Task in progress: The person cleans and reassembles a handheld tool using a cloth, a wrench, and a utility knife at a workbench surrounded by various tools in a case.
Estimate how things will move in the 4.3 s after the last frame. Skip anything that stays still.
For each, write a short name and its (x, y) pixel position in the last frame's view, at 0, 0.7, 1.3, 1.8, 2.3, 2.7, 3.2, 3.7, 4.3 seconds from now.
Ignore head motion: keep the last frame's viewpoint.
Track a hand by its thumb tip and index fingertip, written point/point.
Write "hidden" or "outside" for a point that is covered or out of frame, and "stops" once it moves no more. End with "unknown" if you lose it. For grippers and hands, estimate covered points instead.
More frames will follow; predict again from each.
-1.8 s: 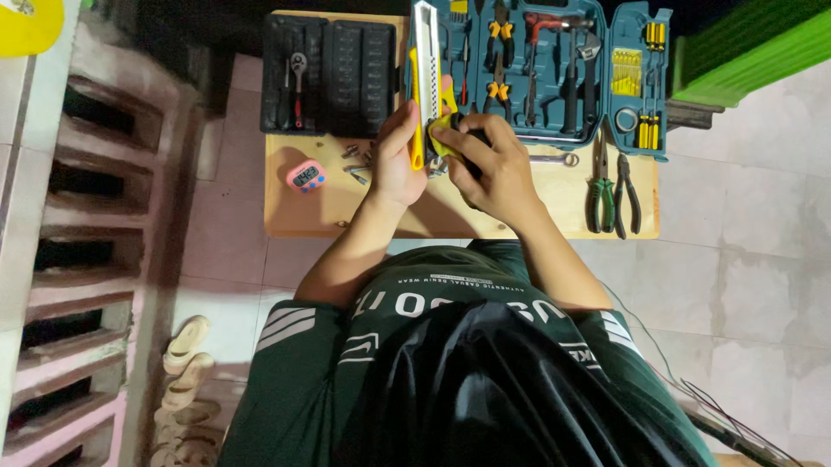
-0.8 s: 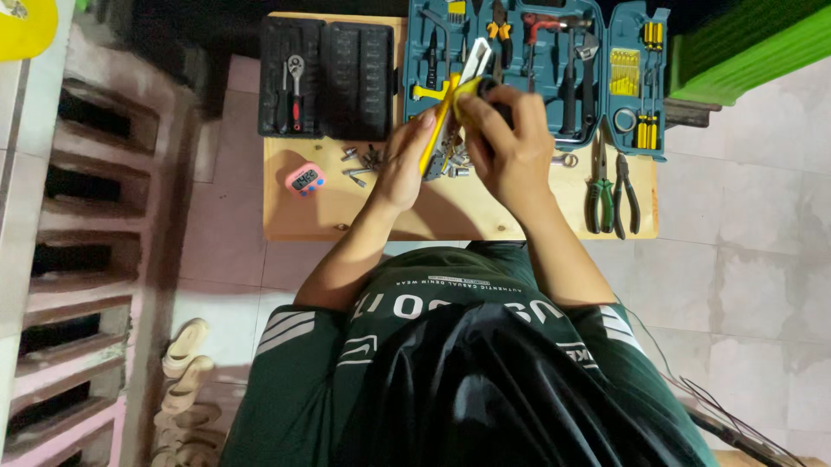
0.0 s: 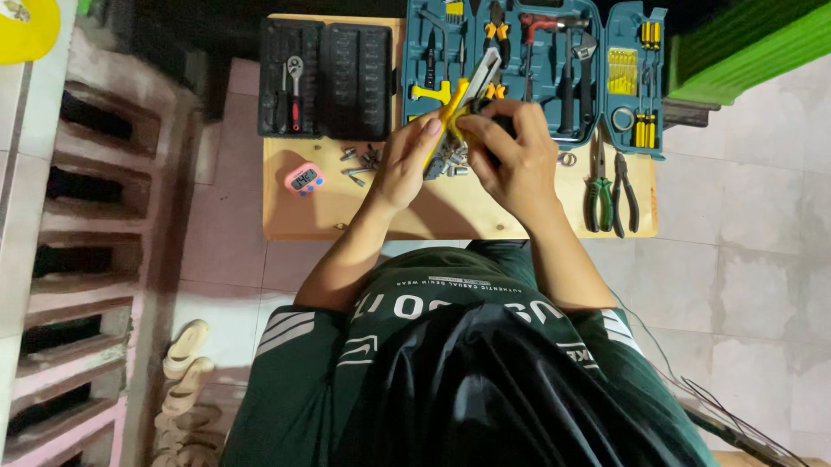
yellow utility knife: (460, 114) (471, 127) (463, 120) (464, 117) (471, 125) (433, 94) (419, 85) (462, 118) (473, 132)
yellow and black cloth: (473, 126) (553, 97) (485, 110) (468, 114) (525, 97) (442, 149) (459, 154) (485, 121) (510, 104)
left hand: (436, 122)/(458, 108) (442, 131)/(469, 125) (432, 125)/(463, 127) (422, 122)/(462, 126) (448, 133)/(472, 122) (398, 105)/(434, 102) (396, 104)/(424, 98) (447, 133)/(462, 131) (460, 146)/(469, 126)
right hand: (472, 144)/(464, 122) (562, 81)/(575, 53) (482, 129)/(479, 105) (460, 141)/(462, 121) (549, 69)/(559, 48) (430, 156)/(432, 133) (451, 154)/(454, 133) (483, 110)/(493, 89) (524, 82)/(535, 52)

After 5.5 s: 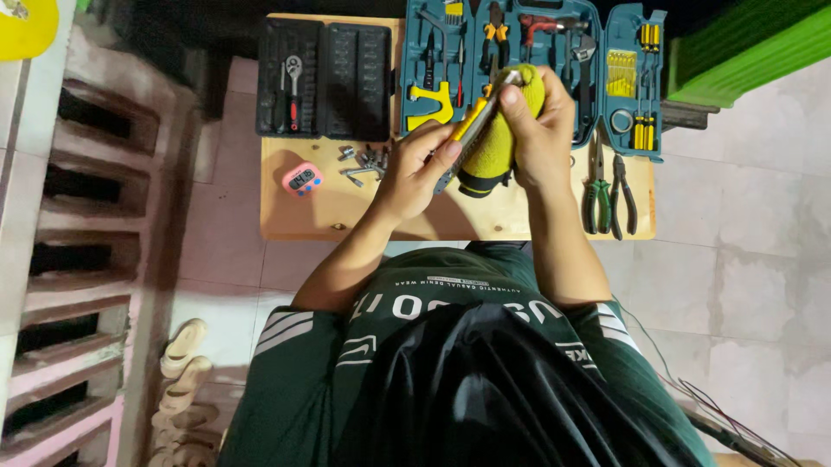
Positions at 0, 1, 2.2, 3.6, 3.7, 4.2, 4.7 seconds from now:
yellow utility knife: (475, 125) (459, 117) (459, 121) (421, 67) (420, 70) (423, 74) (450, 74)
yellow and black cloth: (497, 134) (486, 101) (496, 96) (435, 149) (435, 152) (456, 144) (452, 142)
left hand: (460, 143)/(468, 129) (440, 126)/(457, 109) (446, 132)/(455, 108) (400, 94)/(415, 79) (399, 92)/(415, 79) (399, 93)/(419, 77) (424, 111)/(434, 80)
right hand: (500, 93)/(505, 88) (490, 90)/(493, 52) (474, 111)/(468, 90) (424, 154)/(426, 112) (430, 157)/(424, 125) (459, 133)/(465, 89) (444, 142)/(462, 108)

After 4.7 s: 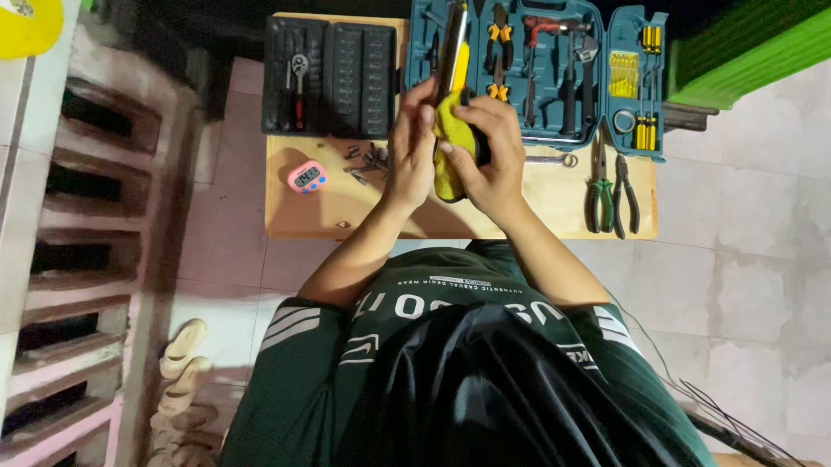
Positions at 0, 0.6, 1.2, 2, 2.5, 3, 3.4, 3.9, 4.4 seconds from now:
yellow utility knife: (452, 75) (412, 76) (467, 123) (403, 87) (415, 95) (422, 91) (454, 120) (436, 108) (435, 111)
yellow and black cloth: (454, 143) (427, 156) (491, 123) (434, 153) (449, 170) (439, 144) (470, 116) (451, 141) (454, 149)
left hand: (427, 112)/(436, 82) (386, 85)/(421, 59) (452, 130)/(466, 139) (392, 110)/(408, 84) (441, 113)/(426, 80) (404, 98)/(431, 76) (442, 123)/(459, 101) (420, 110)/(442, 92) (421, 109)/(441, 95)
right hand: (446, 143)/(464, 110) (425, 163)/(424, 130) (502, 89)/(506, 62) (426, 160)/(443, 109) (435, 162)/(445, 120) (438, 156)/(438, 120) (469, 113)/(472, 87) (447, 142)/(450, 118) (452, 148)/(459, 122)

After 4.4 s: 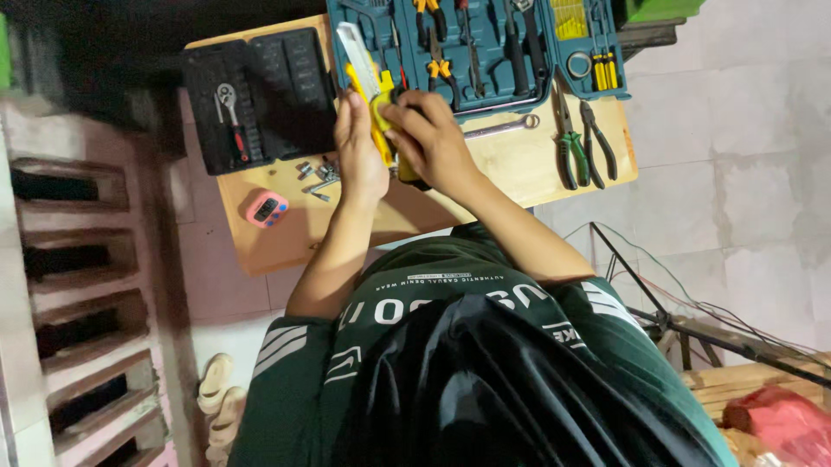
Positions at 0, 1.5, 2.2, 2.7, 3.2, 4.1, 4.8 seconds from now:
yellow utility knife: (369, 95) (498, 4) (506, 1) outside (505, 4) (505, 2) (496, 10)
yellow and black cloth: (395, 132) (491, 104) (502, 105) (502, 106) (500, 107) (499, 107) (516, 97)
left hand: (352, 98)/(371, 75) (470, 89)/(465, 52) (489, 71)/(494, 33) (488, 70)/(495, 31) (488, 66)/(497, 38) (489, 68)/(497, 38) (456, 77)/(465, 47)
right hand: (393, 132)/(390, 104) (483, 66)/(506, 51) (491, 79)/(508, 53) (491, 73)/(508, 52) (490, 76)/(504, 59) (491, 80)/(498, 53) (504, 64)/(531, 52)

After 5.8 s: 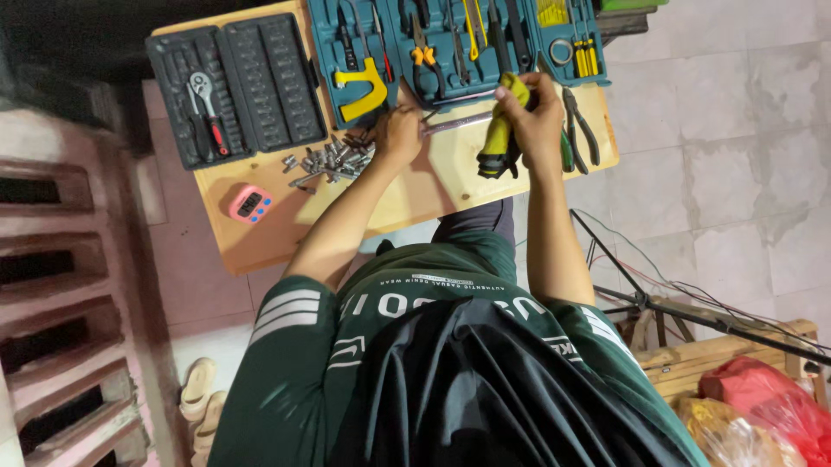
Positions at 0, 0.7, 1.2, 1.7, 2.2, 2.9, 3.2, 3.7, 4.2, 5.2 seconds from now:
yellow and black cloth: (503, 126) (465, 95) (422, 135) (449, 107) (410, 154) (418, 164) (428, 142) (425, 132) (409, 121) (417, 147)
slim metal tool: (430, 115) (400, 117) (401, 134) (401, 122) (391, 105) (354, 124) (385, 116) (385, 118) (375, 120) (384, 132)
left hand: (421, 124)/(419, 124) (387, 135)/(400, 131) (402, 150)/(403, 133) (388, 150)/(396, 144) (371, 131)/(368, 117) (325, 123)/(323, 110) (360, 138)/(352, 127) (377, 148)/(375, 139) (368, 150)/(363, 138) (368, 149)/(366, 141)
right hand: (500, 90)/(516, 85) (475, 41)/(468, 42) (409, 104)/(410, 101) (463, 57)/(452, 53) (388, 127)/(392, 119) (386, 156)/(390, 143) (409, 111)/(410, 110) (422, 92)/(419, 84) (405, 136)/(391, 109) (405, 118)/(404, 93)

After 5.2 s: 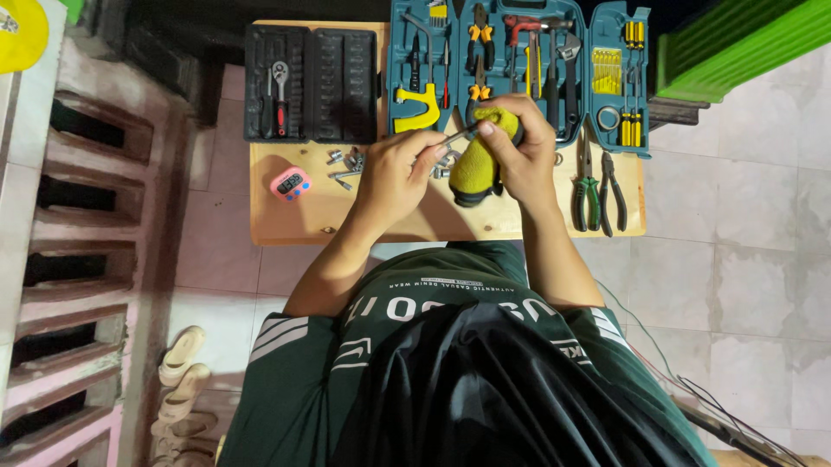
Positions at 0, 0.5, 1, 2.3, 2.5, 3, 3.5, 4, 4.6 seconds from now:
yellow and black cloth: (482, 156) (498, 145) (467, 169) (464, 177) (464, 176) (475, 163) (482, 150) stops
slim metal tool: (458, 135) (471, 145) (473, 122) (432, 123) (430, 117) (427, 115) (464, 143) (463, 144) (472, 122)
left hand: (441, 146)/(441, 139) (452, 156)/(454, 174) (454, 143)/(461, 159) (432, 128)/(436, 114) (438, 132)/(442, 111) (433, 125)/(439, 97) (459, 157)/(465, 138) (460, 161)/(463, 134) (452, 146)/(457, 132)
right hand: (479, 128)/(484, 108) (496, 118)/(509, 105) (461, 135)/(460, 126) (447, 153)/(455, 141) (447, 152)/(456, 145) (463, 134)/(467, 132) (483, 122)/(489, 105) (483, 122)/(488, 111) (506, 108)/(495, 88)

